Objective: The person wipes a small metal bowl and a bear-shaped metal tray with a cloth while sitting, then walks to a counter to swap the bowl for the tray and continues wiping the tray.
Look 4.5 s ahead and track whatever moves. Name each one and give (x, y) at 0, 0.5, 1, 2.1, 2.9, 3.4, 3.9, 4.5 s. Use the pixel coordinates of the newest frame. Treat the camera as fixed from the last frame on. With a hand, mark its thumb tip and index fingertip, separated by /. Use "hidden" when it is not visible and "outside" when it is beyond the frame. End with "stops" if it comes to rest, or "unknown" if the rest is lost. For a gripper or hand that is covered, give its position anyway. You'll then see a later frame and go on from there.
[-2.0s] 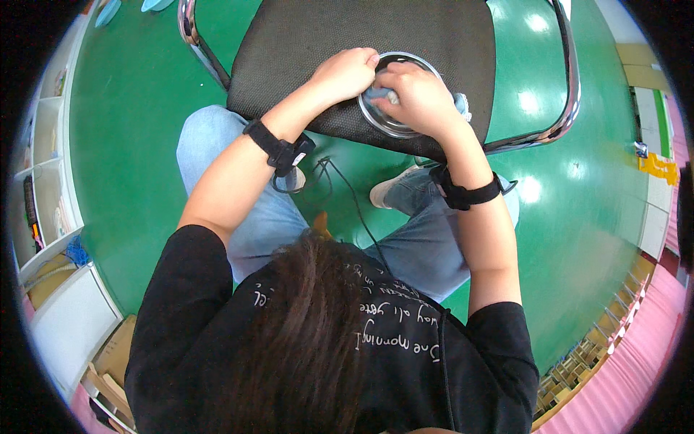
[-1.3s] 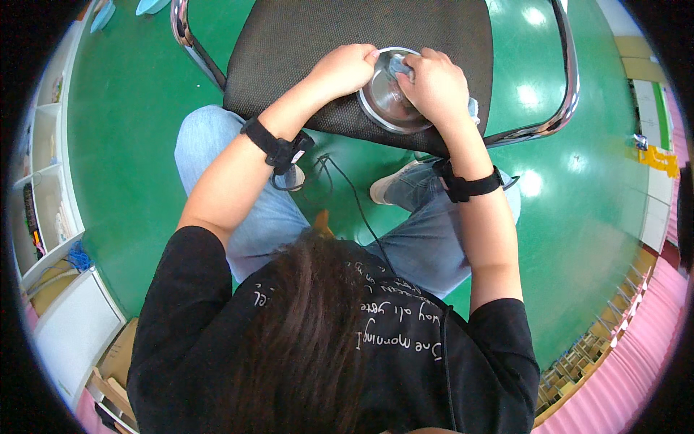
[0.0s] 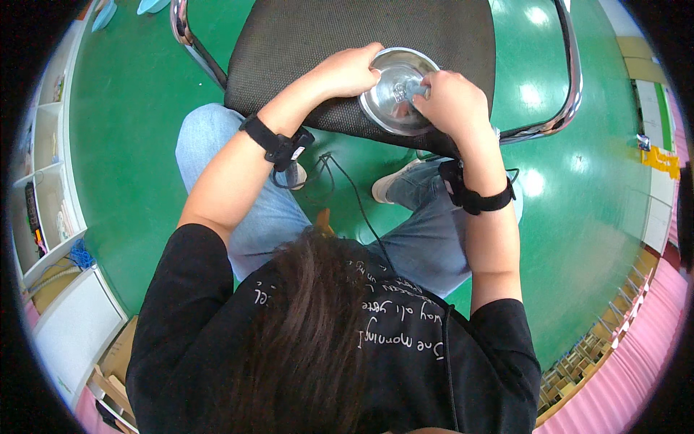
small round metal bowl: (400, 91) (398, 96) (400, 94) (373, 34) (409, 64) (392, 93) (439, 47) hidden
blue-grey cloth: (419, 91) (393, 79) (404, 110) (448, 74) (454, 54) stops
left hand: (377, 72)/(380, 53) (387, 49)/(382, 47) (390, 61)/(377, 59) (350, 43)/(339, 39) (384, 48)/(376, 55) (371, 79)/(365, 82) (387, 13)/(380, 21) unknown
right hand: (421, 99)/(428, 90) (385, 79)/(386, 63) (397, 125)/(395, 109) (448, 45)/(467, 37) (437, 66)/(434, 52) (423, 88)/(417, 79) (487, 44)/(470, 33) unknown

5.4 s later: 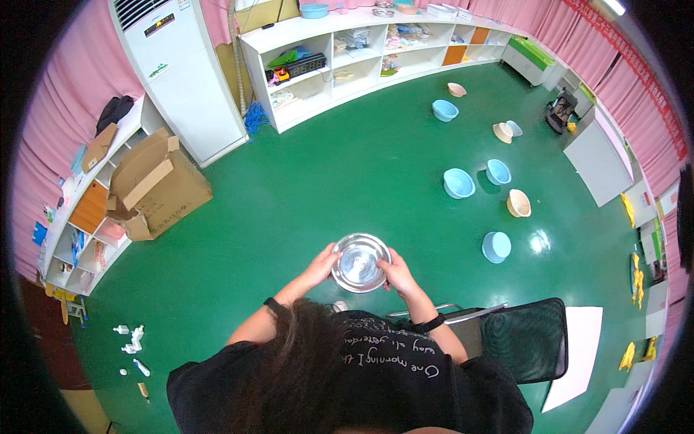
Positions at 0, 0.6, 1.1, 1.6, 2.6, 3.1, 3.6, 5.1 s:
small round metal bowl: (360, 263) (339, 184) (356, 95) (368, 64) (378, 24) (366, 17) (364, 18) (347, 8)
left hand: (339, 254)/(341, 245) (316, 184)/(320, 183) (337, 101)/(337, 104) (356, 70)/(357, 75) (371, 28)/(370, 30) (360, 21)/(359, 23) (358, 23)/(356, 25) (352, 20)/(355, 24)
right hand: (378, 261)/(376, 253) (351, 183)/(352, 185) (372, 96)/(371, 103) (380, 67)/(381, 72) (385, 30)/(386, 32) (373, 23)/(371, 23) (371, 23)/(368, 23) (350, 12)/(350, 12)

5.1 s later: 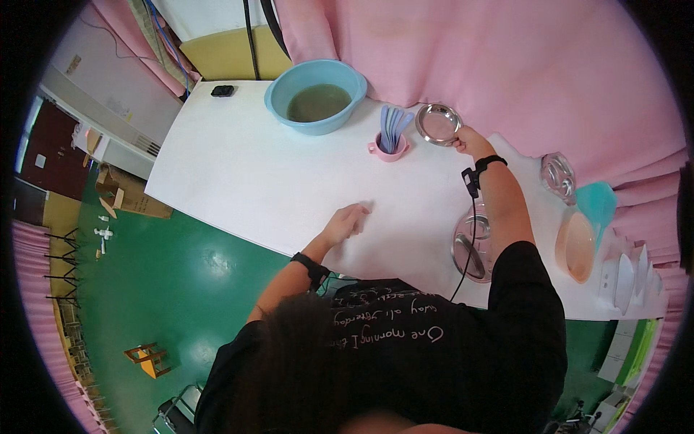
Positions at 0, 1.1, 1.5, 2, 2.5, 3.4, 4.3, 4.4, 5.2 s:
bear-shaped metal tray: (474, 243) (474, 243) (474, 243) (475, 244) (451, 247) (216, 360) (152, 365) (150, 366) (122, 378)
left hand: (359, 206)/(368, 215) (360, 218)/(367, 219) (425, 221)/(430, 219) (448, 210)/(445, 209) (417, 228)/(416, 227) (223, 374)/(226, 376) (173, 379)/(176, 381) (170, 379)/(174, 381) (136, 387)/(139, 388)
right hand: (451, 135)/(449, 133) (535, 257)/(532, 254) (497, 275)/(492, 276) (486, 266)/(480, 266) (473, 258)/(470, 258) (224, 322)/(226, 319) (148, 343)/(150, 340) (146, 345)/(148, 342) (119, 362)/(121, 361)

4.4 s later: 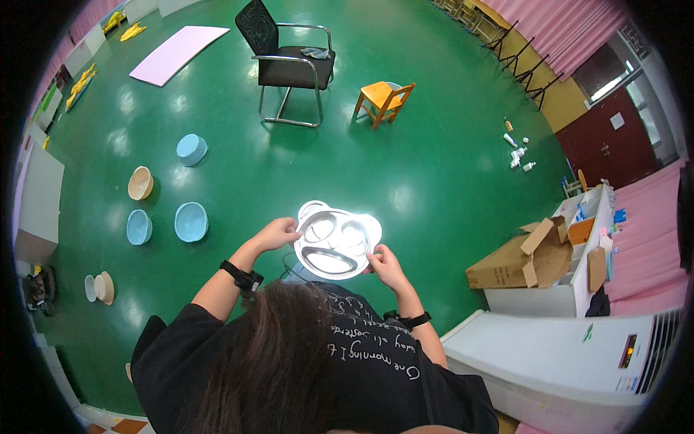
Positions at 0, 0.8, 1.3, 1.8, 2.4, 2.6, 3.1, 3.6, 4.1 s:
bear-shaped metal tray: (335, 242) (383, 90) (370, 49) (351, 22) (325, 26) (325, 37) (312, 56) stops
left hand: (299, 234)/(295, 234) (357, 97)/(352, 100) (350, 61)/(345, 64) (334, 34)/(331, 37) (318, 45)/(315, 47) (323, 57)/(321, 59) (309, 73)/(311, 77) stops
right hand: (367, 253)/(369, 251) (404, 105)/(403, 109) (384, 60)/(384, 62) (363, 30)/(363, 32) (331, 31)/(330, 31) (329, 41)/(327, 41) (314, 58)/(312, 60) (313, 59)/(312, 60) (308, 59)/(300, 52)

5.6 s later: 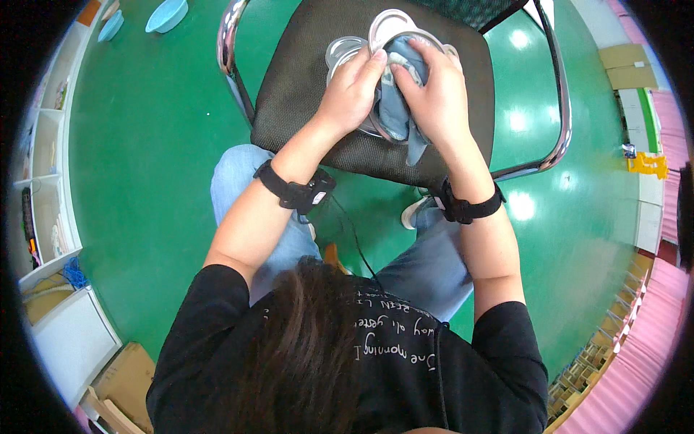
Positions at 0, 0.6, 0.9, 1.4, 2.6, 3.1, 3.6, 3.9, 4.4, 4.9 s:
blue-grey cloth: (401, 95) (403, 109) (414, 116) (443, 95) (469, 62) (420, 59) (401, 68) (392, 78) (487, 51) (442, 50)
bear-shaped metal tray: (410, 74) (409, 75) (413, 79) (389, 54) (360, 33) (376, 36) (385, 38) (387, 39) (375, 39) (394, 49)
left hand: (380, 55)/(392, 49) (380, 51)/(389, 50) (388, 58)/(397, 47) (337, 27)/(344, 10) (295, 19)/(299, 2) (342, 34)/(321, 10) (353, 44)/(336, 14) (348, 44)/(331, 16) (331, 37)/(328, 17) (363, 55)/(353, 27)
right hand: (396, 71)/(414, 42) (387, 88)/(398, 69) (396, 89)/(405, 70) (450, 54)/(465, 47) (488, 43)/(513, 42) (411, 65)/(440, 40) (382, 78)/(418, 55) (371, 90)/(398, 58) (476, 38)/(512, 45) (414, 50)/(458, 42)

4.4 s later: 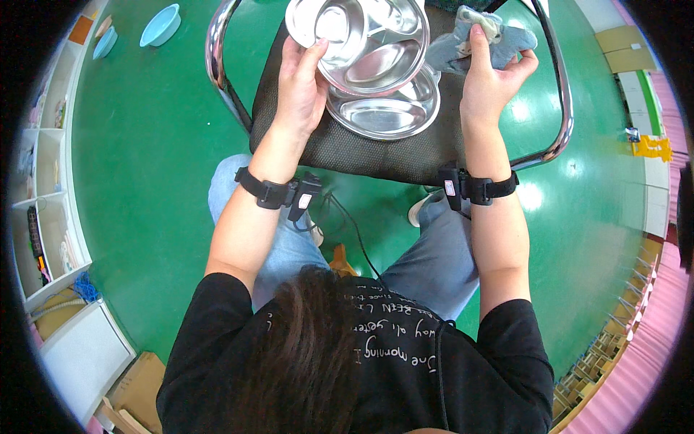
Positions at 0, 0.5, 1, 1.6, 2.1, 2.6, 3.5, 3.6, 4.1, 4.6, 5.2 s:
blue-grey cloth: (480, 43) (435, 45) (374, 69) (466, 38) (393, 54) (433, 44) (482, 46) (479, 48) (481, 54) hidden hidden
bear-shaped metal tray: (367, 39) (386, 48) (376, 46) (403, 64) (412, 72) (409, 78) (404, 64) (398, 62) (378, 36) (400, 45) (397, 76)
left hand: (321, 41)/(317, 21) (355, 56)/(343, 29) (339, 53)/(333, 31) (377, 69)/(351, 24) (385, 89)/(388, 62) (384, 103)/(395, 67) (367, 85)/(369, 43) (364, 82)/(365, 40) (335, 60)/(326, 22) (328, 42)/(341, 31) (329, 46)/(336, 35)
right hand: (467, 31)/(505, 35) (407, 47)/(451, 36) (360, 91)/(387, 55) (441, 33)/(496, 33) (373, 86)/(407, 46) (401, 54)/(453, 31) (465, 33)/(510, 34) (463, 35)/(506, 35) (489, 35)/(526, 50) (478, 36)/(455, 20) (438, 41)/(412, 30)

